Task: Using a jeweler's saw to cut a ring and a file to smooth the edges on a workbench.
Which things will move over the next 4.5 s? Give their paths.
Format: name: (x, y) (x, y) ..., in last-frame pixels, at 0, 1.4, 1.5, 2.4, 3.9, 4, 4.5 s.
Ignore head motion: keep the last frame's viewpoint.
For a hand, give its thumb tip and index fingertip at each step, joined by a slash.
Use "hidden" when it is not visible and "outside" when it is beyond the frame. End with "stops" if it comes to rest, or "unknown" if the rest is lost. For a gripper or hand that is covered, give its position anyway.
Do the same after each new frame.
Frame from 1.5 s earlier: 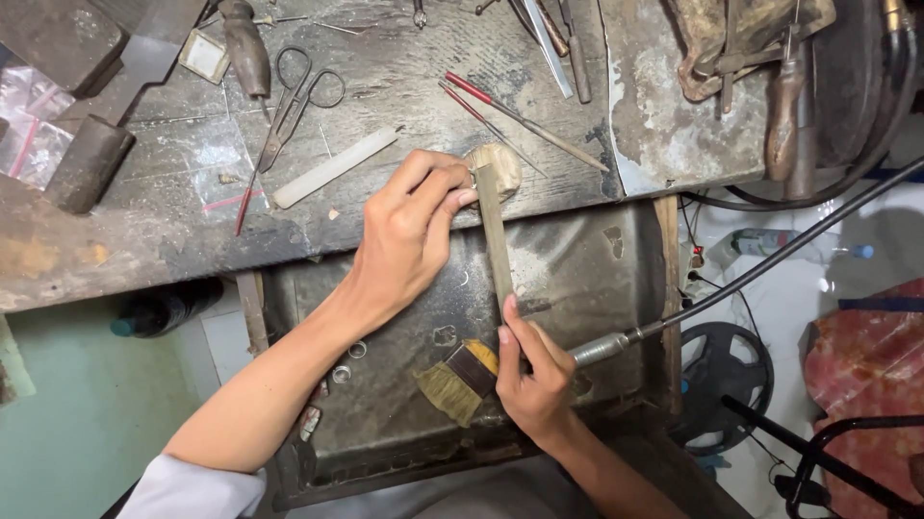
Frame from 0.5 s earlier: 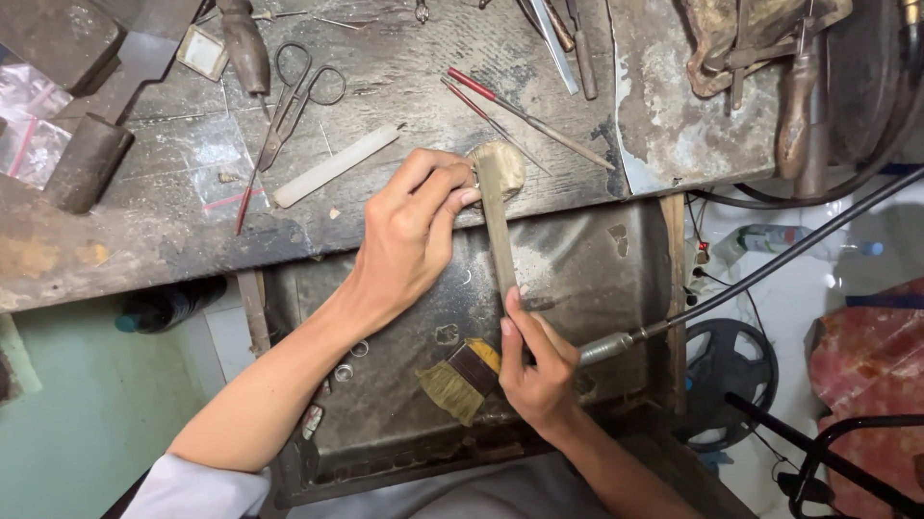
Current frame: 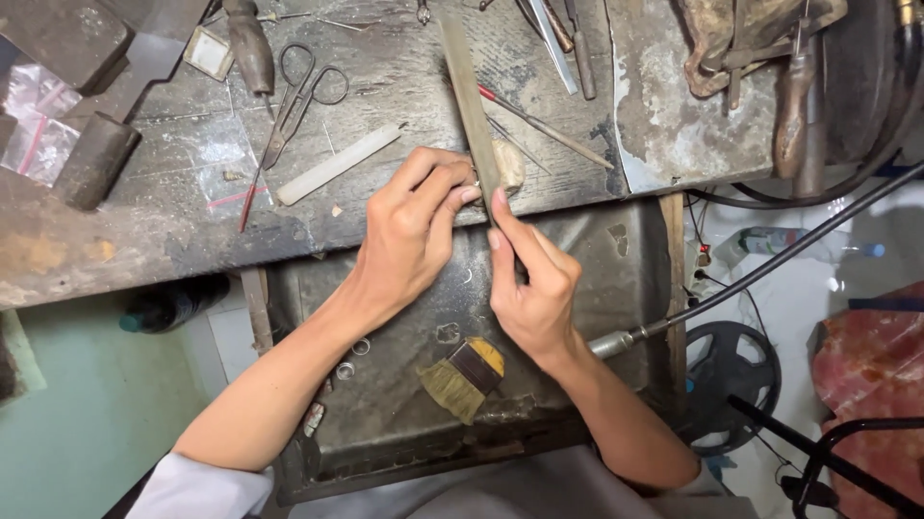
long flat metal file: (474, 117) (475, 127) (471, 109) (499, 220) (497, 266) (494, 236) (504, 229)
right hand: (499, 232)/(491, 201) (497, 241)/(491, 209) (496, 231)/(489, 198) (508, 314)/(504, 281) (502, 338)/(503, 306) (497, 310)/(496, 277) (506, 317)/(515, 282)

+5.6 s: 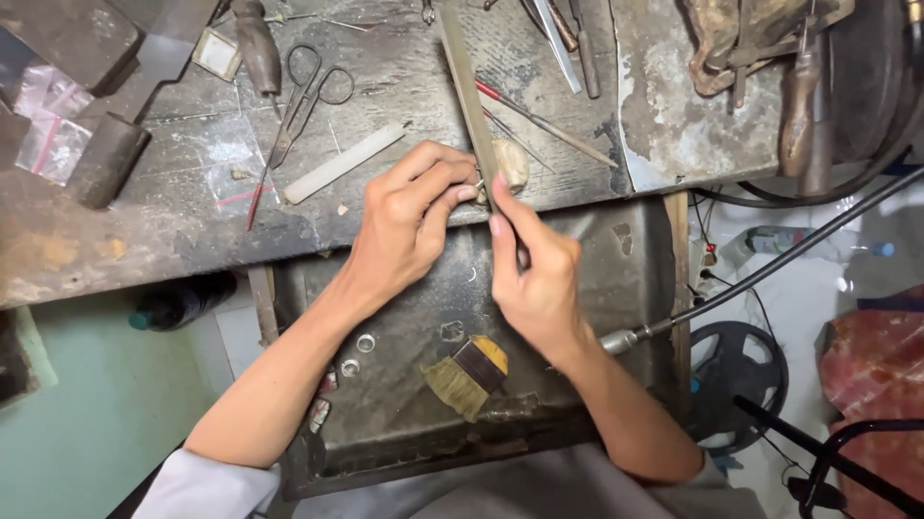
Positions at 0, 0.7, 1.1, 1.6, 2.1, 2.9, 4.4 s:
long flat metal file: (471, 101) (474, 114) (509, 261) (492, 137) (483, 131) (490, 139) (507, 156)
left hand: (471, 180)/(477, 186) (473, 178)/(477, 187) (473, 177)/(474, 186) (473, 181)/(477, 187) (476, 181)/(477, 187) (474, 180)/(476, 186) (488, 187)/(479, 179)
right hand: (499, 221)/(494, 188) (501, 224)/(494, 186) (519, 336)/(517, 304) (508, 251)/(507, 209) (504, 238)/(501, 199) (507, 251)/(506, 210) (522, 253)/(522, 214)

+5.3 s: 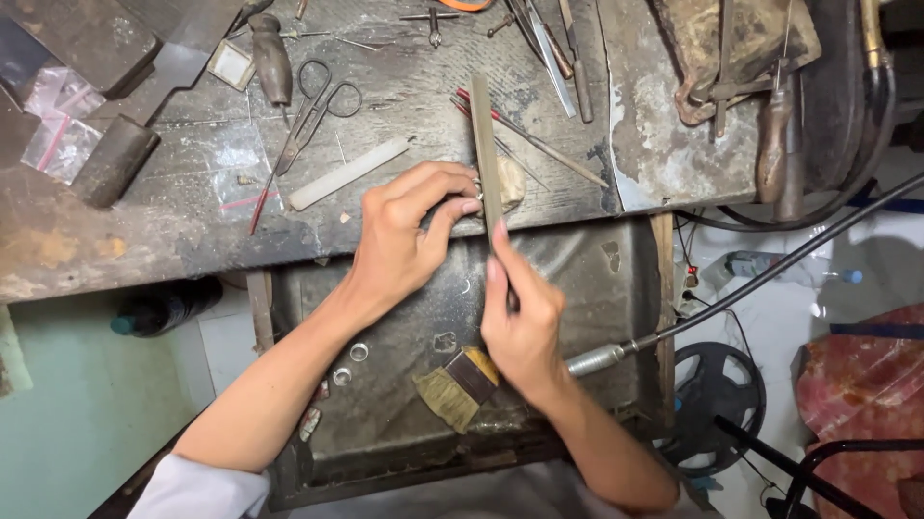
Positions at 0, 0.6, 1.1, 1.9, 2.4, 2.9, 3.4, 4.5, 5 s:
long flat metal file: (489, 176) (492, 190) (504, 275) (496, 231) (503, 274) (501, 199) (478, 127) (491, 173) (497, 246)
right hand: (496, 265)/(494, 231) (499, 280)/(496, 242) (508, 346)/(515, 312) (502, 305)/(496, 275) (506, 339)/(515, 306) (514, 291)/(506, 257) (499, 234)/(496, 196) (500, 264)/(497, 228) (496, 309)/(496, 276)

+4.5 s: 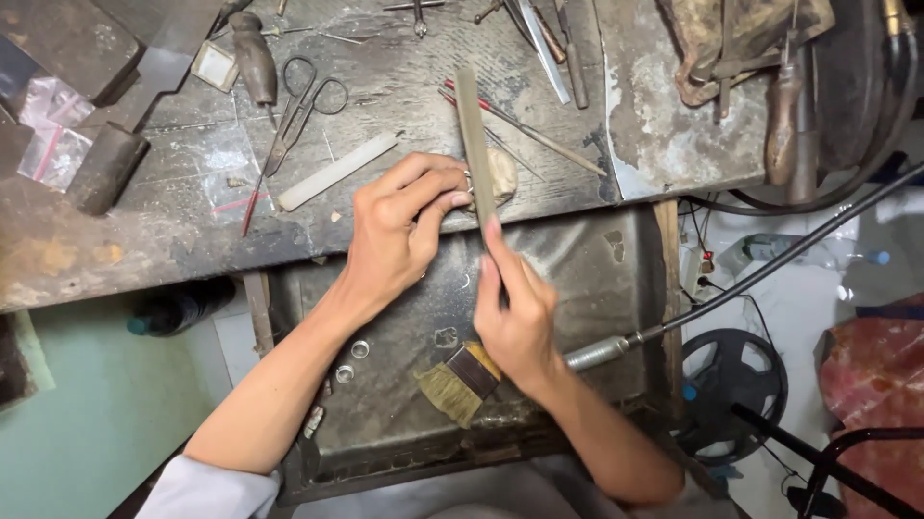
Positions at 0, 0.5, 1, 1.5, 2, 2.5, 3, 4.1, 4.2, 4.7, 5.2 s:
long flat metal file: (479, 167) (490, 241) (494, 276) (486, 163) (460, 123) (491, 231) (498, 275) (491, 187) (496, 254) (489, 172) (462, 113)
right hand: (493, 260)/(487, 223) (491, 305)/(490, 272) (498, 339)/(498, 308) (503, 264)/(498, 225) (485, 224)/(478, 190) (500, 303)/(495, 272) (502, 338)/(512, 305) (502, 279)/(499, 242) (497, 326)/(509, 293) (501, 270)/(497, 233) (485, 219)/(477, 178)

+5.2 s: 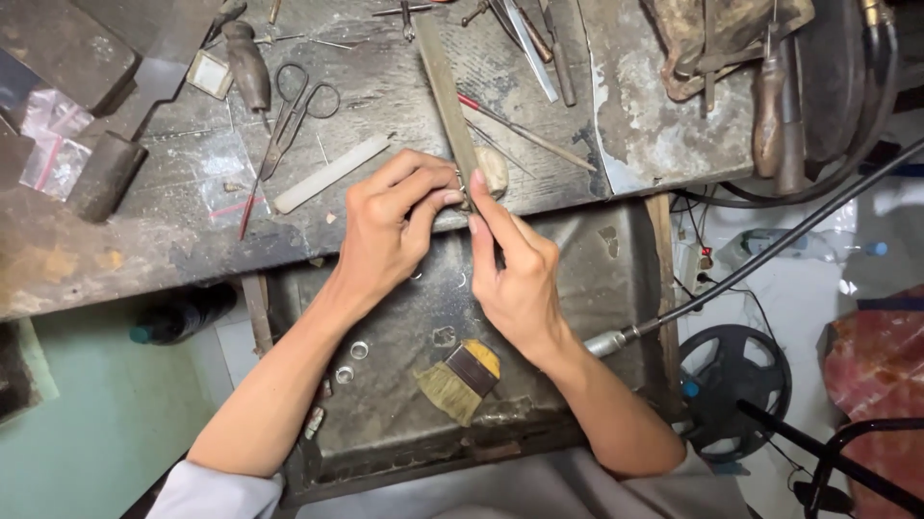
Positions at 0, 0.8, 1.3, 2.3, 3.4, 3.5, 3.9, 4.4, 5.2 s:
long flat metal file: (452, 114) (492, 199) (452, 115) (494, 268) (481, 181) (496, 261) (460, 122) (454, 108) (473, 148)
right hand: (477, 217)/(469, 177) (506, 288)/(504, 253) (480, 220)/(473, 179) (502, 332)/(500, 303) (499, 270)/(491, 232) (499, 325)/(498, 294) (485, 228)/(476, 187) (473, 216)/(470, 177) (492, 249)/(490, 209)

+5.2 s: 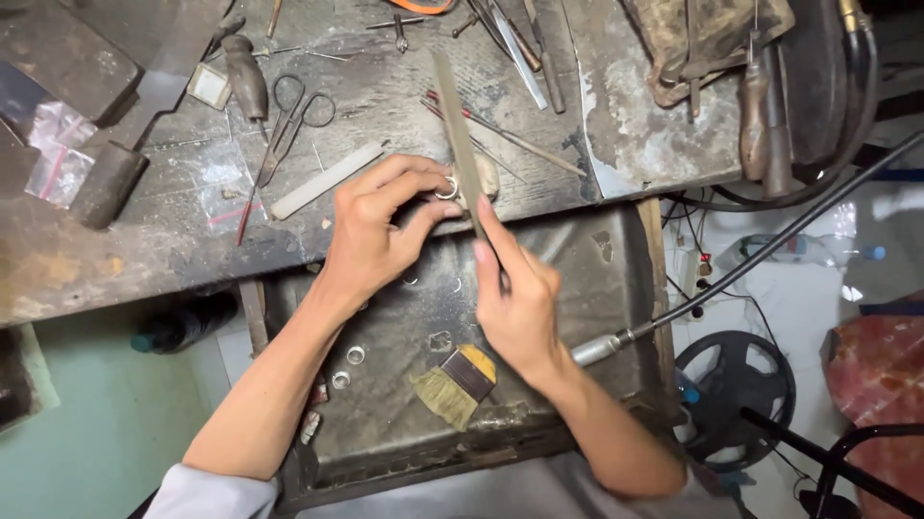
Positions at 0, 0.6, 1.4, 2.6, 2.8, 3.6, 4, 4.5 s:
long flat metal file: (463, 151) (441, 125) (485, 244) (483, 240) (477, 219) (447, 124) (466, 185) (480, 240)
right hand: (483, 250)/(480, 211) (475, 230)/(467, 192) (489, 313)/(494, 280) (496, 313)/(493, 280) (486, 281)/(481, 252) (474, 227)/(471, 192) (482, 264)/(476, 232) (490, 306)/(489, 273)

